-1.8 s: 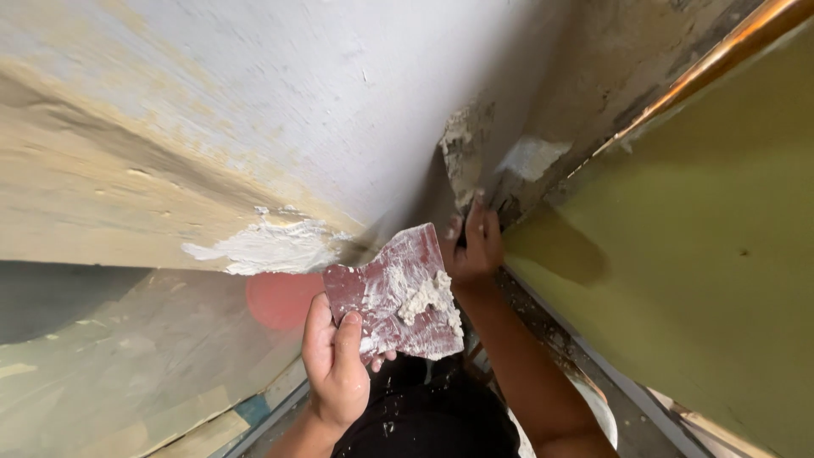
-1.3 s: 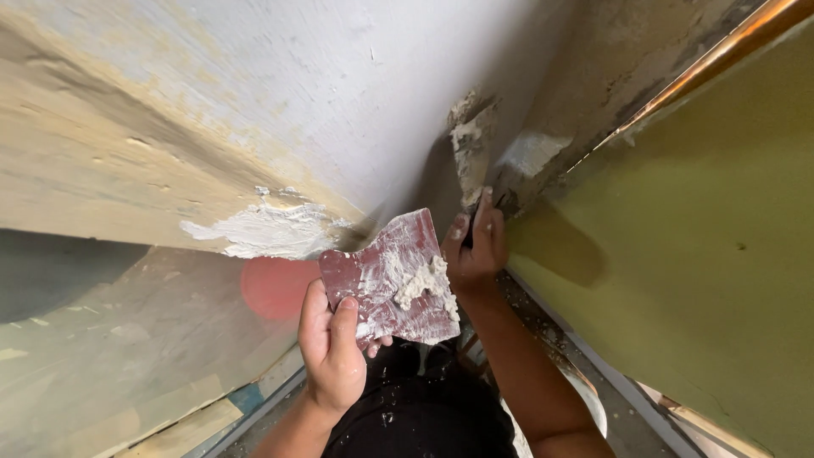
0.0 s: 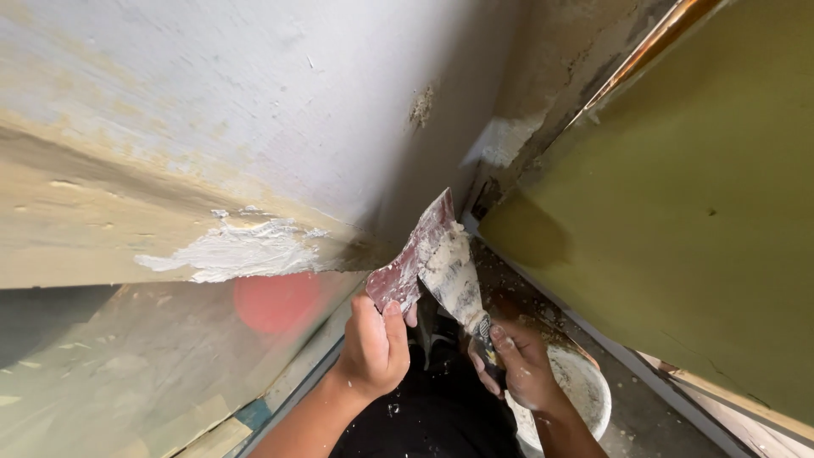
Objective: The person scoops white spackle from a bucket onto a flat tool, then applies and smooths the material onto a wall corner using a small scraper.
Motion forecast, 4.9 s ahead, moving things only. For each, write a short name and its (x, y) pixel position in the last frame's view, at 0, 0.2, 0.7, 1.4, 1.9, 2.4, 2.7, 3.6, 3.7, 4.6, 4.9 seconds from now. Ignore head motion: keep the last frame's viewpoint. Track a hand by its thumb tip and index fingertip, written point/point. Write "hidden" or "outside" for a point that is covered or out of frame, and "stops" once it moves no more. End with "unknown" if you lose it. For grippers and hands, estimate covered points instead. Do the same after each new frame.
maroon plastic putty spreader: (410, 261) (409, 260) (392, 234) (368, 252) (369, 261) (373, 268) (370, 263) (339, 277) (351, 270) (385, 227) (384, 231)
metal putty knife with black handle: (458, 288) (459, 273) (497, 180) (430, 128) (423, 134) (432, 156) (430, 145) (413, 147) (418, 169) (446, 161) (432, 158)
left hand: (396, 305)/(399, 291) (397, 305)/(396, 291) (354, 260)/(364, 244) (328, 277)/(337, 261) (328, 284)/(340, 272) (333, 291)/(341, 277) (330, 288)/(340, 279) (299, 293)/(310, 277) (308, 289)/(318, 271) (341, 247)/(350, 232) (340, 252)/(348, 232)
right hand: (499, 326)/(475, 353) (499, 301)/(476, 329) (489, 231)/(488, 214) (425, 174)/(442, 161) (427, 173)/(438, 162) (436, 190)/(447, 180) (428, 188)/(440, 169) (406, 201)/(424, 176) (412, 205)/(432, 181) (442, 198)/(464, 170) (427, 193)/(449, 166)

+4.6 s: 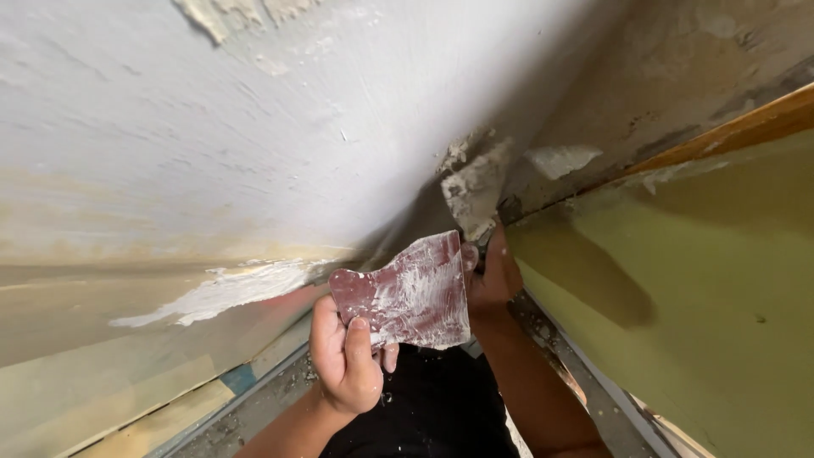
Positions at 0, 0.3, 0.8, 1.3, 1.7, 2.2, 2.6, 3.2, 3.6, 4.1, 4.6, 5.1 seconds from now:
maroon plastic putty spreader: (407, 295) (406, 299) (394, 303) (389, 307) (391, 308) (393, 308) (391, 306) (388, 316) (427, 313) (441, 317) (461, 300) (452, 302)
metal putty knife with black handle: (474, 204) (458, 197) (461, 203) (470, 205) (473, 208) (473, 187) (479, 193) (454, 223) (523, 279) (520, 308) (579, 316) (607, 318)
left hand: (360, 318)/(370, 300) (359, 323)/(367, 301) (349, 327)/(357, 305) (346, 334)/(354, 310) (346, 334)/(355, 316) (347, 331)/(355, 310) (346, 331)/(356, 315) (339, 337)/(350, 319) (378, 314)/(394, 292) (391, 302)/(414, 278) (414, 295)/(432, 269) (404, 312)/(417, 287)
right hand: (468, 246)/(494, 214) (451, 237)/(477, 206) (453, 252)/(479, 220) (461, 247)/(485, 218) (464, 254)/(488, 224) (464, 234)/(489, 207) (468, 243)/(493, 216) (450, 258)/(473, 230) (542, 307)/(503, 280) (562, 333)/(559, 306) (612, 342)/(610, 322) (610, 378)/(624, 343)

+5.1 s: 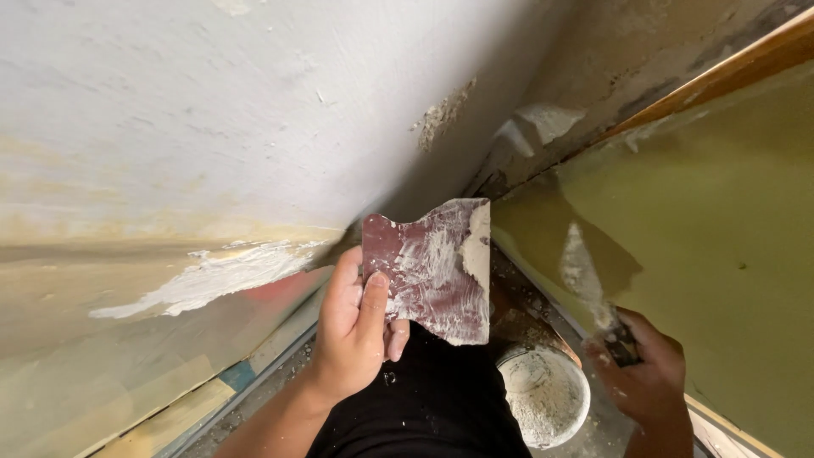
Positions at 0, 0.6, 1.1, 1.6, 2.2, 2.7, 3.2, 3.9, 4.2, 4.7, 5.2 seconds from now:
maroon plastic putty spreader: (429, 267) (364, 276) (330, 313) (343, 294) (373, 277) (384, 266) (400, 267) (414, 264) (417, 267) (409, 262) (412, 260)
metal putty knife with black handle: (589, 285) (442, 332) (405, 318) (435, 317) (479, 176) (462, 154) (458, 150) (454, 167) (444, 168) (466, 167) (460, 136)
left hand: (380, 278)/(394, 254) (335, 320)/(335, 292) (313, 354)/(316, 334) (310, 326)/(317, 309) (330, 300)/(332, 271) (340, 285)/(344, 257) (354, 276)/(363, 252) (369, 272)/(379, 249) (369, 276)/(380, 251) (364, 270)/(375, 247) (363, 268)/(375, 244)
right hand: (592, 343)/(607, 309) (471, 382)/(452, 382) (428, 369)/(412, 346) (460, 383)/(447, 348) (458, 218)/(476, 195) (447, 194)/(464, 180) (437, 184)/(451, 168) (436, 217)/(450, 202) (425, 208)/(437, 192) (432, 213)/(445, 197) (432, 190)/(444, 174)

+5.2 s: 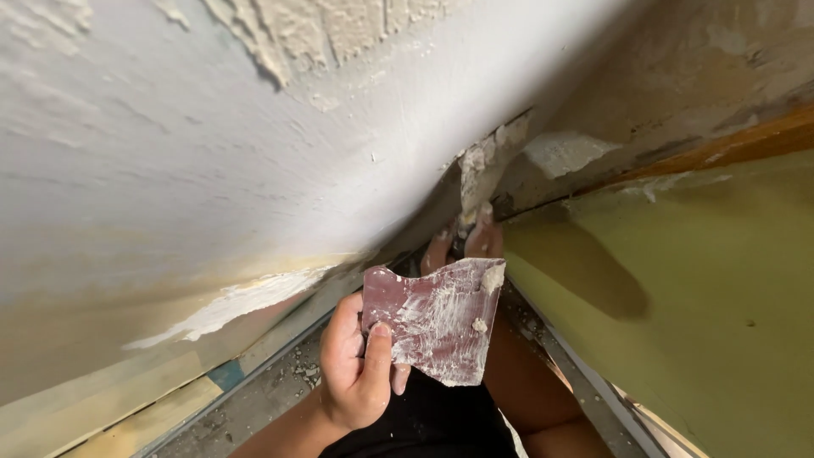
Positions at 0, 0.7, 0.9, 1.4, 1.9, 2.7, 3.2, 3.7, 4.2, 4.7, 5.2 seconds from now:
maroon plastic putty spreader: (434, 319) (431, 316) (429, 317) (422, 318) (402, 320) (390, 331) (393, 334) (399, 341) (407, 333) (422, 334) (424, 344)
metal putty knife with black handle: (481, 178) (479, 204) (464, 205) (476, 211) (488, 185) (474, 183) (459, 215) (458, 219) (495, 175) (468, 193) (459, 229)
left hand: (383, 325)/(395, 299) (382, 324)/(393, 296) (380, 323)/(391, 296) (375, 323)/(387, 299) (354, 328)/(364, 303) (343, 340)/(356, 313) (344, 342)/(358, 315) (350, 345)/(362, 316) (356, 340)/(370, 314) (373, 341)/(384, 313) (373, 354)/(384, 325)
right hand: (448, 230)/(461, 215) (451, 245)/(463, 230) (441, 251)/(453, 235) (443, 257)/(456, 241) (450, 231)/(463, 218) (432, 229)/(444, 214) (423, 262)/(435, 248) (435, 275)/(445, 261) (460, 233)/(471, 220) (441, 249)/(452, 234) (439, 286)/(447, 272)

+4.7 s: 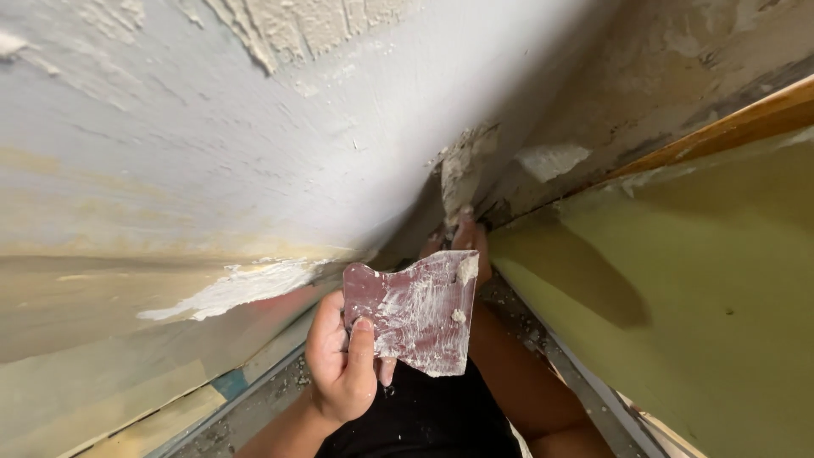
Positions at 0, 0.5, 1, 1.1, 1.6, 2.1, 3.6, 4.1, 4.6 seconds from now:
maroon plastic putty spreader: (413, 312) (415, 321) (434, 318) (439, 314) (457, 316) (463, 302) (423, 307) (407, 316) (413, 314)
metal putty knife with black handle: (459, 184) (452, 220) (508, 279) (505, 286) (539, 312) (523, 346) (531, 285) (478, 180) (468, 185)
left hand: (367, 319)/(377, 293) (366, 331)/(377, 304) (391, 318)/(401, 291) (395, 311)/(408, 284) (408, 301)/(426, 277) (416, 301)/(429, 280) (390, 331)/(393, 311) (367, 338)/(368, 316) (375, 333)/(373, 313)
right hand: (435, 239)/(445, 225) (434, 276)/(441, 261) (526, 327)/(513, 293) (526, 325)/(525, 295) (566, 346)/(567, 328) (550, 366)/(561, 345) (547, 338)/(527, 313) (466, 227)/(495, 209) (456, 223)/(481, 204)

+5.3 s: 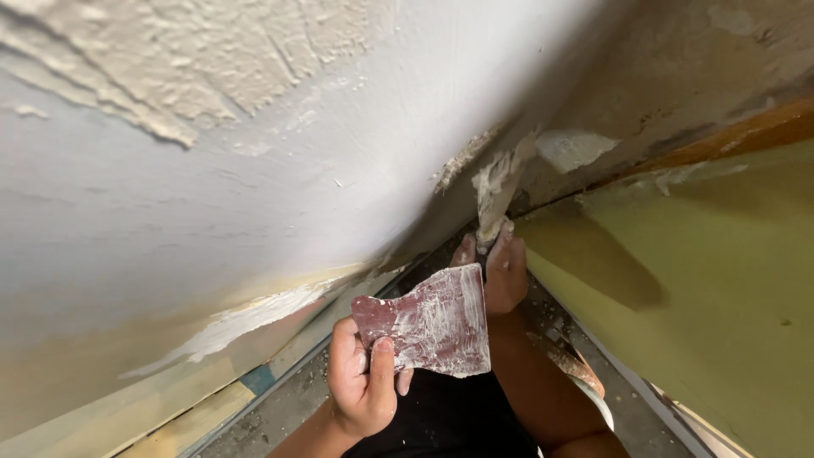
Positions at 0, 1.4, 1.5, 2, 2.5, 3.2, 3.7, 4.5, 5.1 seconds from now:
maroon plastic putty spreader: (426, 326) (427, 319) (429, 320) (422, 319) (422, 313) (447, 325) (455, 331) (467, 324) (466, 285)
metal putty knife with black handle: (496, 193) (496, 188) (476, 188) (471, 200) (465, 220) (511, 307) (565, 336) (552, 371) (583, 379)
left hand: (385, 341)/(385, 318) (387, 335)/(387, 316) (390, 337)/(389, 318) (380, 335)/(379, 315) (383, 331)/(382, 306) (410, 322)/(419, 295) (406, 325)/(418, 296) (421, 319)/(432, 292) (435, 324)/(427, 294)
right hand: (488, 238)/(510, 227) (497, 245)/(485, 239) (485, 236)/(475, 235) (483, 238)/(475, 234) (468, 270)/(472, 253) (548, 343)/(554, 312) (600, 368)/(600, 344) (614, 376)/(582, 401) (645, 422)/(617, 389)

